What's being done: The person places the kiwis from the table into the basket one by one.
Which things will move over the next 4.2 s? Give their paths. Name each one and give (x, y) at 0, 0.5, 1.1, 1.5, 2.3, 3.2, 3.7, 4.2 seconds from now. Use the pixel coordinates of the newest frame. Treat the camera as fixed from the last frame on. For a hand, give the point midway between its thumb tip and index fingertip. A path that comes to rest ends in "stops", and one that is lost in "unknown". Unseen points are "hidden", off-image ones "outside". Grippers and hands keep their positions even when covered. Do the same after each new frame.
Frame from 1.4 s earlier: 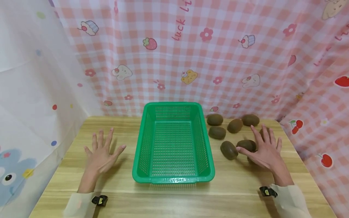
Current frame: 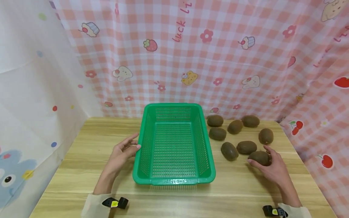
brown kiwi: (259, 158) (259, 158) (258, 158) (259, 154) (243, 139) (219, 130) (210, 126) (199, 127)
right hand: (253, 151) (252, 152) (251, 152) (252, 149) (237, 135) (215, 126) (204, 124) (194, 125)

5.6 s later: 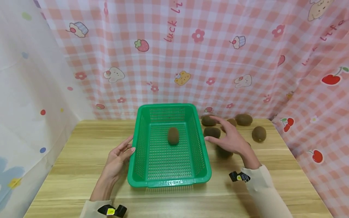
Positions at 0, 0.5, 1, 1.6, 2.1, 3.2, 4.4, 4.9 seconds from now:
brown kiwi: (242, 146) (242, 146) (242, 146) (242, 146) (241, 147) (238, 138) (223, 125) (212, 121)
right hand: (206, 126) (219, 127) (230, 130) (234, 140) (233, 143) (232, 135) (217, 123) (207, 119)

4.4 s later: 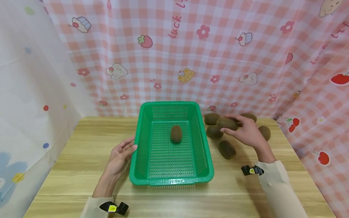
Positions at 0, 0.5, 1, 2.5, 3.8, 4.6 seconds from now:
brown kiwi: (227, 124) (216, 120) (209, 113) (187, 134) stops
right hand: (220, 122) (210, 118) (202, 113) (190, 113) (210, 123) (220, 137)

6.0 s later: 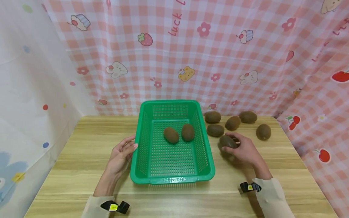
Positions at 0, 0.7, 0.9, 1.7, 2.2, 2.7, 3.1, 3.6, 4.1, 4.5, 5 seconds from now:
brown kiwi: (228, 144) (224, 134) (222, 130) (212, 117) (203, 112) (195, 110) (192, 109) (184, 123) stops
right hand: (221, 139) (218, 130) (215, 126) (206, 115) (197, 110) (190, 110) (186, 108) (188, 108) (192, 108) (199, 108) (205, 112)

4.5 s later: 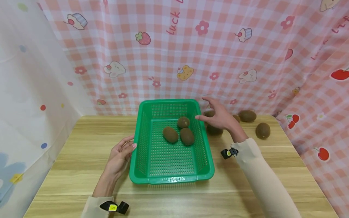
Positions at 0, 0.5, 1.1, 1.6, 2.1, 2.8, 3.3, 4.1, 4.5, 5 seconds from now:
brown kiwi: (214, 130) (214, 130) (214, 130) (214, 130) (215, 129) (217, 126) (215, 122) (204, 127) (197, 134) (186, 153)
right hand: (198, 107) (204, 111) (209, 118) (210, 125) (212, 126) (213, 124) (211, 120) (199, 127) (192, 134) (195, 134)

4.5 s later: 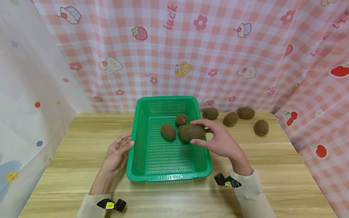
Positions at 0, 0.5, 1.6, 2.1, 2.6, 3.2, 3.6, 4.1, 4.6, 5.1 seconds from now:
brown kiwi: (194, 133) (181, 152) stops
brown kiwi: (261, 128) (261, 128) (261, 128) (261, 128) (261, 128) (261, 128) (262, 128) (262, 128) (259, 125) (253, 121)
right hand: (190, 132) (193, 132) (223, 109) (241, 108) (251, 111) (255, 116) (257, 120) (256, 122) (254, 120) (247, 117)

